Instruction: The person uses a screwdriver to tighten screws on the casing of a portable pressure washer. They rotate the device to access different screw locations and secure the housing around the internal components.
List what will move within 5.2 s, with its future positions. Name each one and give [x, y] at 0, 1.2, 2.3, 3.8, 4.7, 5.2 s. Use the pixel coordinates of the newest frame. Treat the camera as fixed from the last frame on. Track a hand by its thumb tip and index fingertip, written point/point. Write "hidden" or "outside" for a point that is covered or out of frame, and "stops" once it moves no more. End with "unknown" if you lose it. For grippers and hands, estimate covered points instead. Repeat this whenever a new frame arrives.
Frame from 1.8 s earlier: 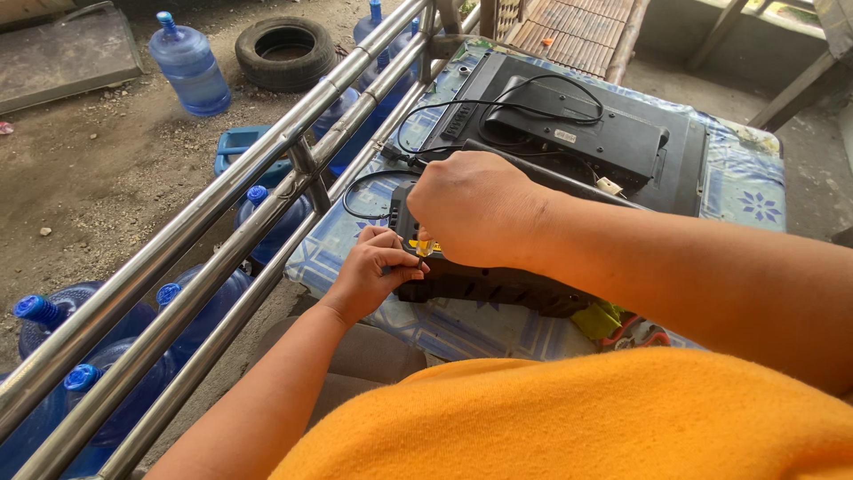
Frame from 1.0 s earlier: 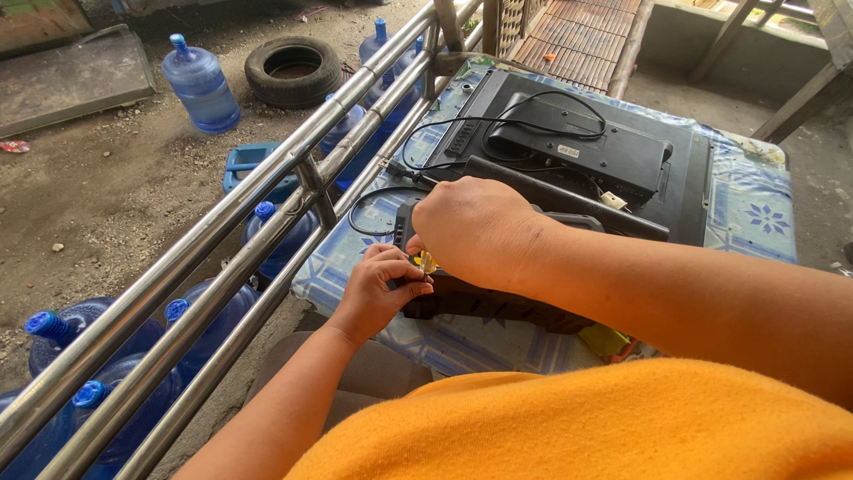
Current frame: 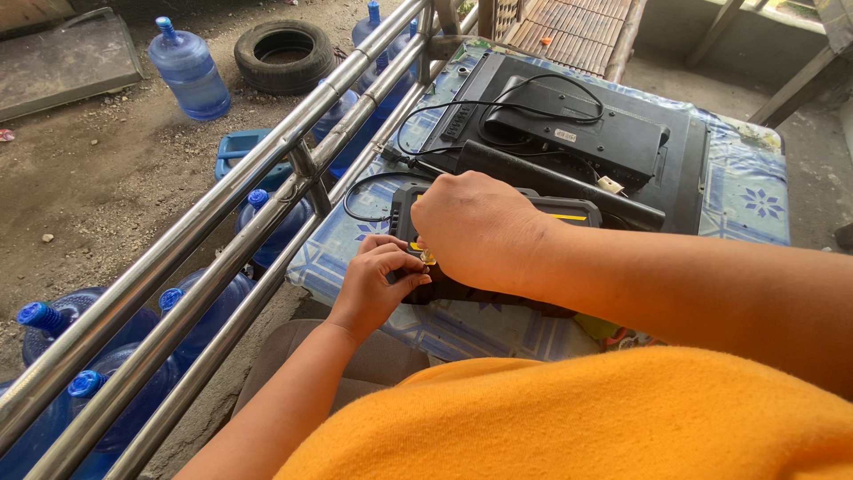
left hand: [426, 282]/[422, 267] [427, 277]/[419, 268] [431, 277]/[422, 270] [424, 266]/[426, 251] [432, 265]/[418, 249] [428, 260]/[430, 237]
right hand: [449, 249]/[455, 237] [425, 263]/[430, 228] [425, 257]/[439, 233] [446, 256]/[446, 248] [428, 261]/[445, 239] [444, 242]/[444, 231]

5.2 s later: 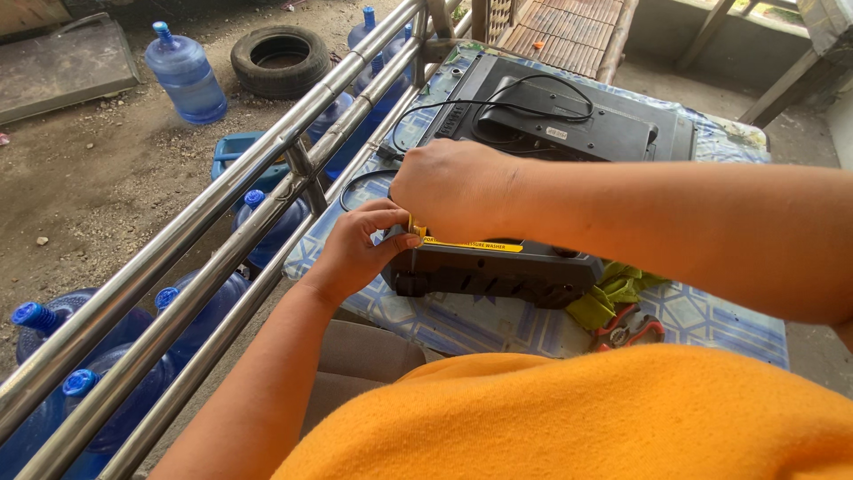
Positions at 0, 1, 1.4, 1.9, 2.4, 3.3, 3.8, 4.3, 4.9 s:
yellow-handled screwdriver: [417, 231] [533, 208] [513, 224] [491, 218] [484, 233] [488, 232] [488, 239] [492, 232] [496, 228]
left hand: [419, 244]/[421, 222] [444, 250]/[435, 215] [451, 264]/[445, 226] [450, 266]/[445, 228] [481, 248]/[485, 224] [489, 248]/[494, 231] [491, 252]/[490, 234] [461, 289]/[468, 286] [467, 288]/[471, 283]
right hand: [433, 224]/[434, 214] [544, 189]/[557, 178] [507, 234]/[520, 214] [492, 235]/[481, 214] [482, 237]/[506, 230] [503, 230]/[508, 206] [517, 239]/[524, 238] [506, 246]/[498, 233] [511, 233]/[502, 225]

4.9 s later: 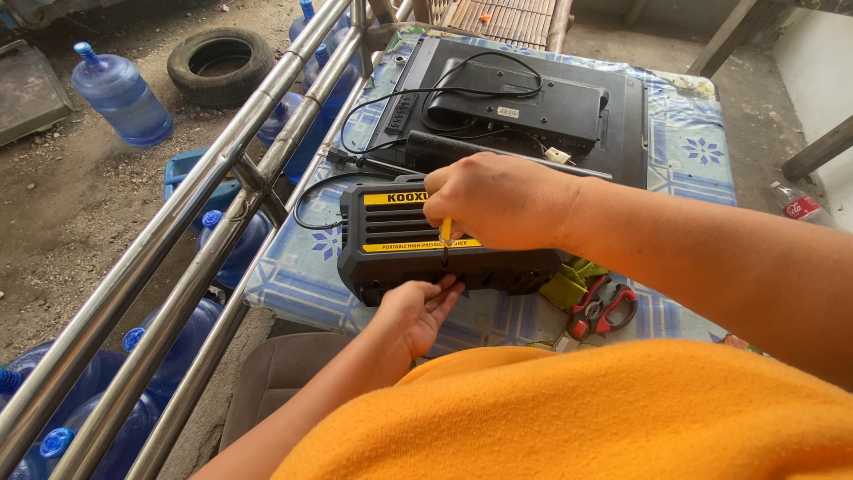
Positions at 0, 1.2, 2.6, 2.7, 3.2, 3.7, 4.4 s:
yellow-handled screwdriver: [445, 232] hidden hidden hidden hidden [660, 186] [611, 226]
left hand: [435, 289]/[439, 283] [461, 263]/[455, 248] [442, 257]/[444, 247] [445, 259]/[447, 246] [456, 267]/[450, 253] [458, 252]/[454, 245] [495, 242]/[494, 236]
right hand: [461, 235]/[451, 228] [464, 258]/[465, 248] [472, 277]/[457, 256] [460, 274]/[455, 257] [476, 234]/[480, 221] [669, 148]/[669, 148] [607, 225]/[607, 208]

